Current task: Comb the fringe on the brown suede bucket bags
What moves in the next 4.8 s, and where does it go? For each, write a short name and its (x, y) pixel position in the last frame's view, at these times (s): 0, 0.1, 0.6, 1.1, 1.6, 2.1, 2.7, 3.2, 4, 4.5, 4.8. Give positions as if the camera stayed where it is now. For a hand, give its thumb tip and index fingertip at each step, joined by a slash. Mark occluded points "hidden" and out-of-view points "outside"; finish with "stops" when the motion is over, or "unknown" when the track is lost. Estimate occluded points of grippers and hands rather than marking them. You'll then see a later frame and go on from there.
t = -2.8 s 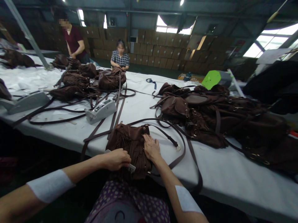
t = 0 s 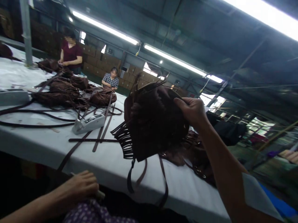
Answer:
brown suede fringed bucket bag: (156, 123) (153, 132) (141, 143) (155, 123) (144, 143) (151, 140) (151, 137) (166, 121) (147, 152) (150, 154) (147, 151)
small pale comb: (92, 190) (97, 159) (141, 136) (104, 179) (153, 151) (112, 189) (107, 191) (103, 192) (126, 144) (117, 135) (107, 162)
left hand: (94, 182)/(96, 188) (96, 160)/(100, 162) (143, 145)/(146, 145) (118, 171)/(121, 166) (146, 151)/(151, 151) (124, 165)/(121, 163) (131, 163)/(134, 163) (113, 186)/(111, 188) (130, 139)/(132, 140) (118, 134)/(121, 136) (108, 167)/(113, 167)
right hand: (172, 101)/(171, 104) (167, 105)/(166, 108) (150, 116)/(151, 121) (169, 109)/(169, 112) (154, 120)/(155, 124) (161, 119)/(160, 120) (160, 116)/(158, 117) (180, 103)/(180, 104) (154, 124)/(154, 127) (155, 128)/(161, 133) (155, 124)/(161, 132)

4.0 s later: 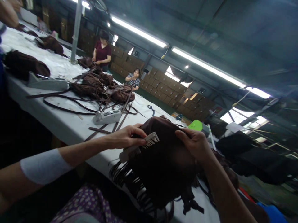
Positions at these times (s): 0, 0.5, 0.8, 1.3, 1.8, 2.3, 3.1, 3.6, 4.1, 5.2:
brown suede fringed bucket bag: (161, 161) (163, 164) (161, 160) (164, 162) (157, 169) (128, 170) (129, 172) (127, 173) stops
small pale comb: (141, 146) (132, 134) (119, 160) (115, 167) (113, 171) (99, 187) (108, 165) (91, 181) (71, 200) (71, 217)
left hand: (145, 142)/(147, 143) (134, 134)/(136, 137) (119, 165)/(124, 167) (128, 158)/(130, 159) (114, 174)/(117, 176) (94, 185)/(101, 187) (109, 170)/(113, 170) (103, 181)/(105, 183) (79, 195)/(84, 199) (77, 209)/(82, 214)
right hand: (174, 132)/(173, 135) (174, 136)/(179, 144) (176, 132)/(181, 142) (177, 127)/(179, 139) (163, 133)/(165, 143) (131, 141)/(135, 144) (132, 145)/(134, 147) stops

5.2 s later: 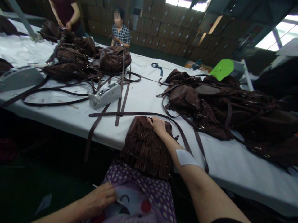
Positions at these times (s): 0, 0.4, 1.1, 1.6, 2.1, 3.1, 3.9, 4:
brown suede fringed bucket bag: (148, 146) (148, 144) (147, 143) (147, 142) (146, 142) (148, 142) (152, 133) (152, 133)
small pale comb: (109, 195) (133, 153) (139, 156) (143, 158) (140, 166) (126, 148) (117, 151) (119, 151)
left hand: (112, 188)/(118, 190) (137, 156)/(141, 153) (132, 176)/(130, 179) (147, 162)/(150, 161) (143, 168)/(143, 169) (123, 149)/(126, 150) (117, 152)/(119, 151) (119, 150)/(122, 149)
right hand: (147, 117)/(152, 120) (147, 117)/(152, 119) (147, 116)/(152, 120) (148, 116)/(152, 119) (148, 116)/(152, 120) (148, 115)/(152, 119) (146, 111)/(150, 113) (146, 111)/(151, 112)

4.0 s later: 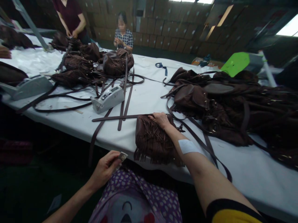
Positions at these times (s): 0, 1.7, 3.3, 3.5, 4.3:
brown suede fringed bucket bag: (156, 139) (161, 144) (160, 148) (155, 139) (152, 138)
small pale comb: (120, 160) (154, 159) (129, 190) outside (186, 161)
left hand: (120, 159)/(123, 158) (147, 155)/(143, 153) (143, 140)/(136, 127) (139, 130)/(134, 120) (164, 164)/(169, 161)

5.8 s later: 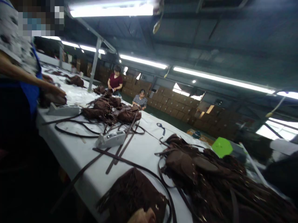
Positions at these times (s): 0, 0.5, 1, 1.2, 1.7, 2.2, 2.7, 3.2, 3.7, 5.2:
brown suede fringed bucket bag: hidden hidden (131, 178) (132, 189) (132, 187) (131, 185) (129, 188) (129, 184) (126, 196) (120, 210)
small pale comb: hidden hidden (146, 201) (145, 200) (134, 215) outside (136, 206) (125, 193) outside (118, 213)

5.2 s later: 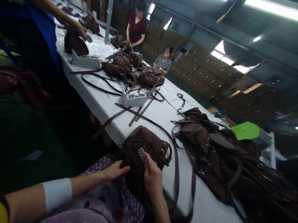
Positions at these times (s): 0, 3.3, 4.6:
small pale comb: (143, 157) (211, 207) (202, 202)
brown suede fringed bucket bag: (194, 138) (194, 138) (174, 128)
left hand: (130, 167)/(130, 165) (171, 147)/(172, 141) (185, 120)/(180, 118)
right hand: (148, 161)/(146, 152) (216, 218)/(214, 210) (203, 208)/(207, 207)

